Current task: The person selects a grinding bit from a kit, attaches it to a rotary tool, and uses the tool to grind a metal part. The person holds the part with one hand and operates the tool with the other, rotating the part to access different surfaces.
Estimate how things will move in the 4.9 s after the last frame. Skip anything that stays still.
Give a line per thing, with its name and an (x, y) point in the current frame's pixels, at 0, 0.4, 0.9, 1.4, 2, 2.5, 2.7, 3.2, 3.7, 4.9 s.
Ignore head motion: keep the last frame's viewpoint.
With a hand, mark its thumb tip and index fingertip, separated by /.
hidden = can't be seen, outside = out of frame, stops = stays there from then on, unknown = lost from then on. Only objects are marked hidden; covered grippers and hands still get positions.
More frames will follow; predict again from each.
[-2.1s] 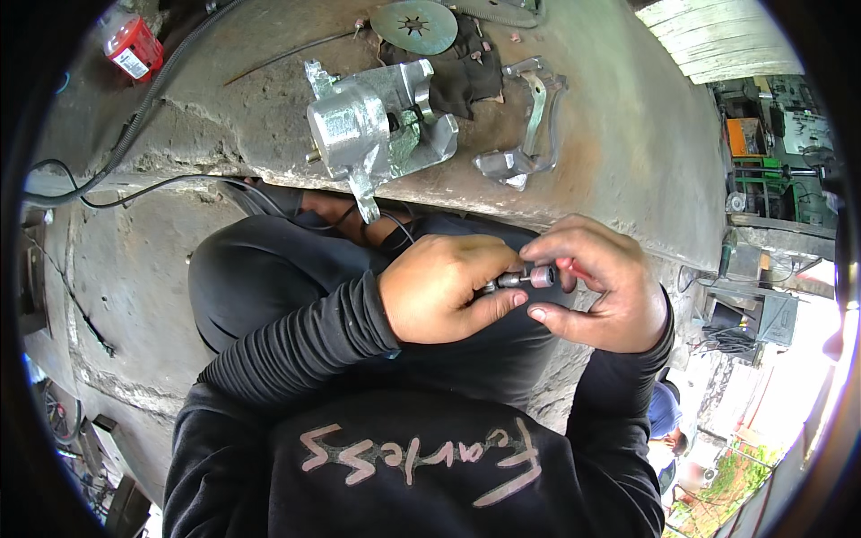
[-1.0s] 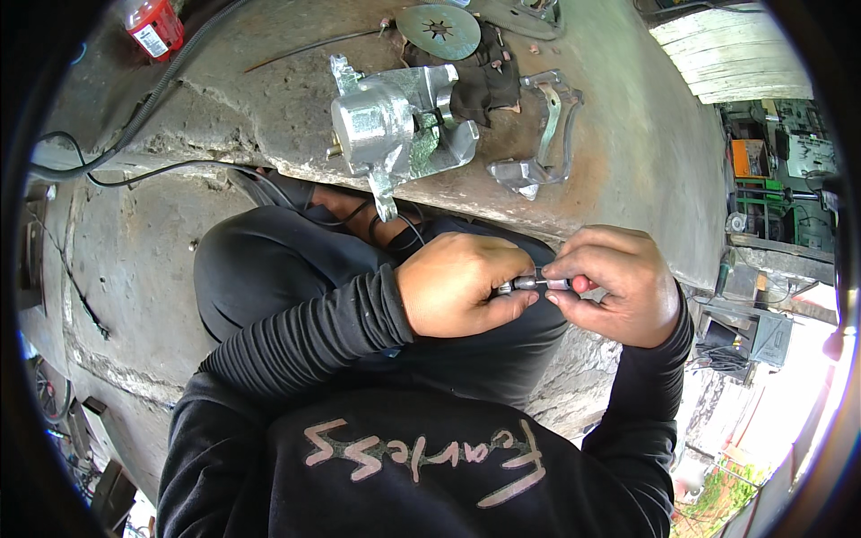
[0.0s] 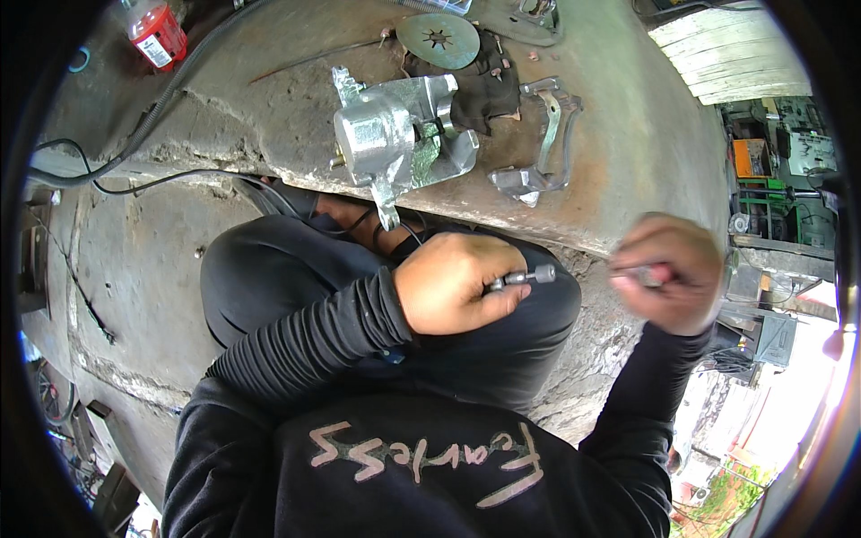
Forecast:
rotary tool handpiece with drum mandrel: (503, 281) (501, 263) (512, 253) (517, 251) (518, 255) (521, 254) stops
small red-handled screwdriver: (654, 274) (591, 252) (542, 259) (541, 263) (550, 270) (568, 288) (574, 287) (571, 270) (572, 272) (574, 283)
worn grayish-pink sanding sleeve: (647, 276) (600, 236) (551, 233) (543, 241) (545, 250) (545, 259) (547, 259) (546, 248) (547, 247) (550, 260)
left hand: (516, 296)/(519, 279) (519, 274)/(516, 254) (521, 266)/(514, 263) (520, 267)/(514, 262) stops
right hand: (613, 275)/(617, 265) (611, 245)/(602, 217) (576, 233)/(558, 221) (565, 238)/(555, 236) (563, 264)/(560, 252) (534, 277)/(552, 273) (537, 273)/(556, 270) (549, 260)/(560, 251) (553, 262)/(559, 236) (561, 272)/(559, 260)

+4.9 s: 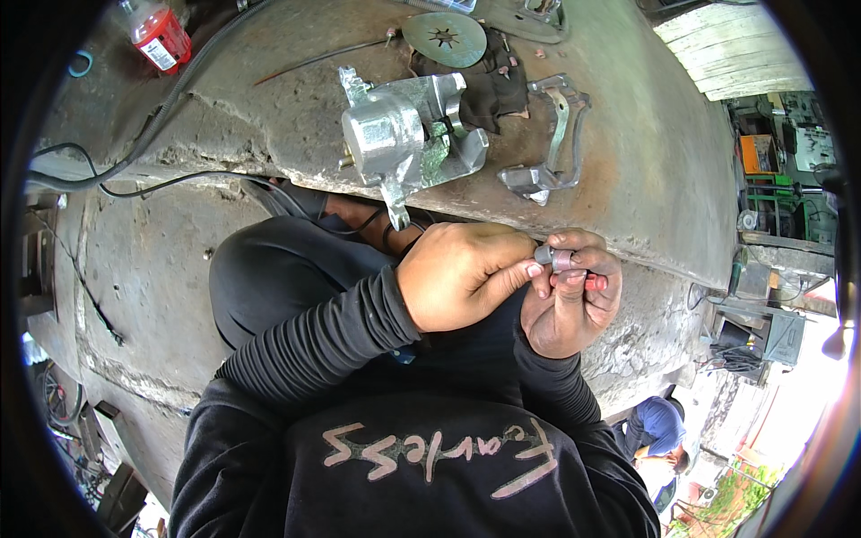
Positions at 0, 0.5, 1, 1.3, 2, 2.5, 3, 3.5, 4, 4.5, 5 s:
rotary tool handpiece with drum mandrel: (537, 256) (540, 258) (543, 263) (544, 265) (544, 262) (542, 262) (533, 265) (523, 275) (534, 291) stops
small red-handled screwdriver: (585, 282) (589, 284) (593, 287) (595, 273) (597, 285) (599, 283) (621, 217) (544, 42) outside hidden hidden
worn grayish-pink sanding sleeve: (561, 260) (562, 255) (564, 254) (562, 253) (562, 259) (562, 257) (581, 197) (518, 55) hidden hidden hidden
left hand: (532, 273)/(521, 266) (534, 279)/(521, 270) (537, 281)/(527, 269) (537, 284)/(526, 273) (537, 282)/(525, 270) (535, 281)/(518, 273) (533, 282)/(532, 265) (524, 288)/(527, 273) (528, 298)/(536, 288) stops
right hand: (573, 272)/(570, 259) (570, 268)/(573, 255) (573, 264)/(576, 247) (580, 259)/(577, 244) (564, 269)/(571, 258) (570, 266)/(572, 254) (604, 196)/(605, 175) (513, 42)/(520, 47) (475, 8)/(476, 5) (459, 3)/(462, 3) (448, 2)/outside

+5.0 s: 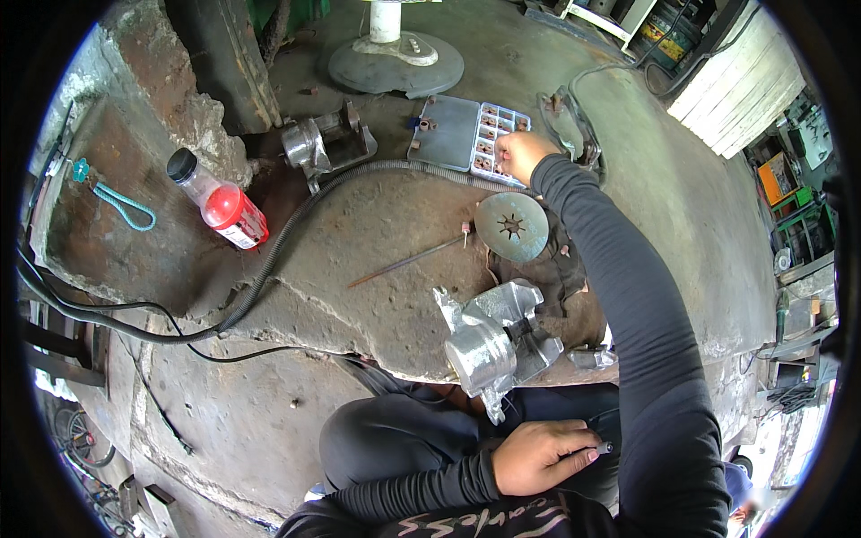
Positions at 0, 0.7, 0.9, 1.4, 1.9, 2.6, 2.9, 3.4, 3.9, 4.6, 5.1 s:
rotary tool handpiece with drum mandrel: (600, 448) (600, 447) (600, 446) (600, 447) (600, 446) (600, 445) (600, 446) (590, 424) (591, 427) (590, 419) (596, 424)
small red-handled screwdriver: hidden hidden hidden hidden hidden hidden hidden (655, 280) (645, 437) (639, 416) (617, 302)
red sanding sleeve: hidden hidden hidden hidden hidden hidden hidden (613, 273) (613, 430) (609, 411) (592, 270)
left hand: (592, 455)/(596, 445) (593, 455)/(597, 444) (592, 453)/(595, 444) (592, 453)/(596, 445) (593, 453)/(599, 443) (593, 451)/(597, 441) (592, 452)/(598, 442) (587, 435)/(587, 429) (590, 437)/(591, 429) (588, 431)/(584, 427) (595, 433)/(592, 427)
right hand: (500, 164)/(501, 159) (490, 162)/(485, 156) (490, 162)/(486, 159) (495, 150)/(492, 145) (505, 162)/(501, 161) (503, 165)/(502, 157) (505, 167)/(502, 157) (632, 285)/(637, 288) (622, 430)/(619, 425) (617, 419)/(616, 396) (605, 268)/(592, 254)

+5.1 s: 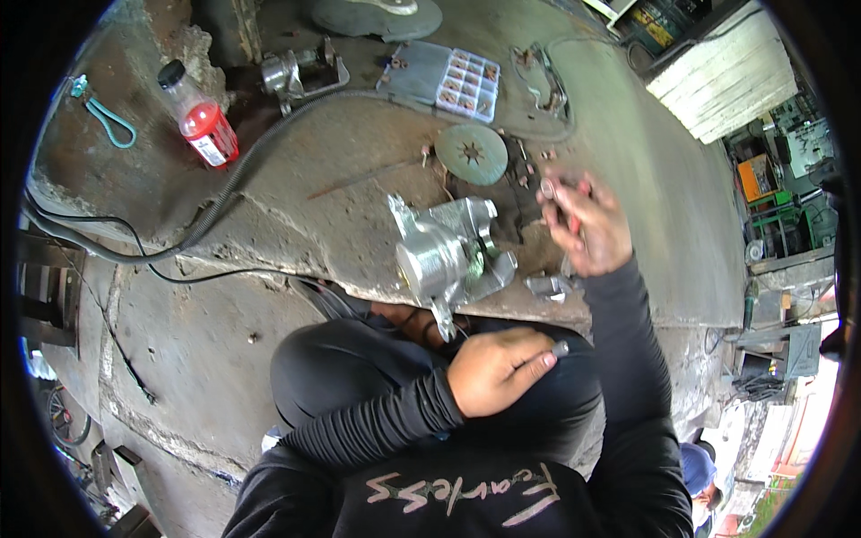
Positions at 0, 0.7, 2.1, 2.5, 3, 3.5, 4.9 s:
rotary tool handpiece with drum mandrel: (554, 351) (556, 357) (544, 341) (538, 336) (535, 334) (529, 336) (530, 361)
small red-handled screwdriver: (573, 223) hidden (593, 343) (588, 347) (582, 356) (571, 361) (643, 321)
red sanding sleeve: (548, 190) (480, 96) hidden hidden hidden hidden hidden
red sanding sleeve: hidden hidden (564, 331) (555, 331) (553, 328) (544, 330) (542, 356)
left hand: (554, 360)/(551, 355) (551, 363)/(552, 357) (542, 355)/(537, 351) (538, 349)/(539, 343) (537, 345)/(535, 342) (539, 344)/(540, 337) (538, 363)/(537, 362)
right hand: (561, 187)/(548, 176) (472, 105)/(470, 94) (566, 342)/(571, 315) (563, 343)/(564, 323) (554, 335)/(558, 321) (548, 336)/(550, 320) (680, 303)/(658, 307)

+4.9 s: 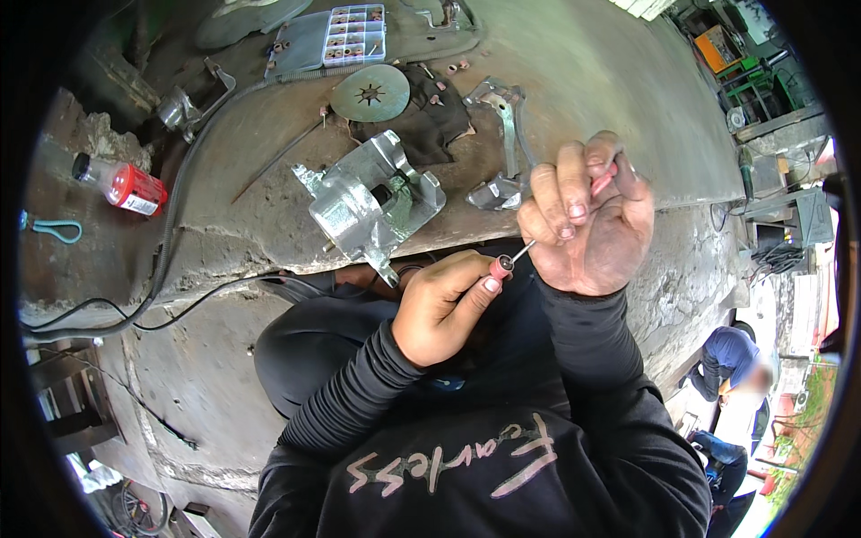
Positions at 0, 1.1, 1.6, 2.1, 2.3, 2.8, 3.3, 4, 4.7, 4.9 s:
rotary tool handpiece with drum mandrel: (488, 277) (487, 269) (482, 261) (476, 256) (482, 261) (490, 269) (479, 263) (483, 263) stops
small red-handled screwdriver: (589, 190) (556, 186) (545, 185) (556, 188) (551, 173) (550, 187) (552, 186) (547, 192) (557, 201) (547, 202)
red sanding sleeve: (500, 268) (496, 262) (492, 252) (486, 245) (492, 252) (500, 260) (489, 254) (492, 254) stops
left hand: (495, 276)/(500, 276) (493, 275)/(499, 267) (488, 267)/(492, 264) (483, 261)/(490, 260) (486, 265)/(491, 263) (498, 271)/(497, 271) (486, 263)/(486, 272) (494, 267)/(492, 269) (492, 266)/(488, 278) (493, 267)/(489, 281)
right hand: (635, 156)/(599, 165) (602, 157)/(566, 121) (562, 177)/(553, 115) (541, 195)/(548, 133) (537, 181)/(545, 115) (547, 188)/(545, 126) (533, 191)/(555, 129) (546, 189)/(552, 131) (563, 207)/(559, 149) (559, 203)/(544, 157)

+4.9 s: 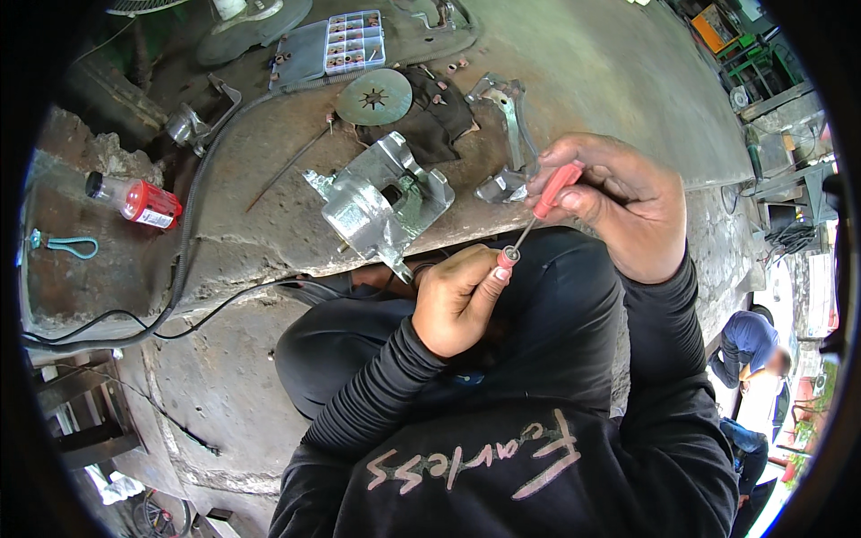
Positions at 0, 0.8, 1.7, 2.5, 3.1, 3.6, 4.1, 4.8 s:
rotary tool handpiece with drum mandrel: (498, 266) (539, 325) (552, 336) (545, 322) (540, 309) (540, 310) (545, 313) (490, 265)
small red-handled screwdriver: (550, 196) (600, 306) (609, 321) (583, 313) (645, 254) (610, 280) (580, 300) (427, 78)
red sanding sleeve: (507, 257) (556, 320) (569, 332) (561, 316) (555, 303) (556, 302) (561, 306) (499, 249)
left hand: (505, 264)/(502, 278) (548, 323)/(546, 315) (557, 334)/(555, 328) (551, 322)/(547, 313) (542, 309)/(540, 303) (545, 308)/(542, 301) (548, 308)/(543, 305) (495, 261)/(502, 279)
right hand: (562, 196)/(544, 152) (642, 292)/(653, 306) (657, 325)/(643, 305) (627, 334)/(618, 311) (600, 317)/(590, 299) (602, 310)/(594, 292) (589, 295)/(593, 294) (433, 85)/(418, 78)

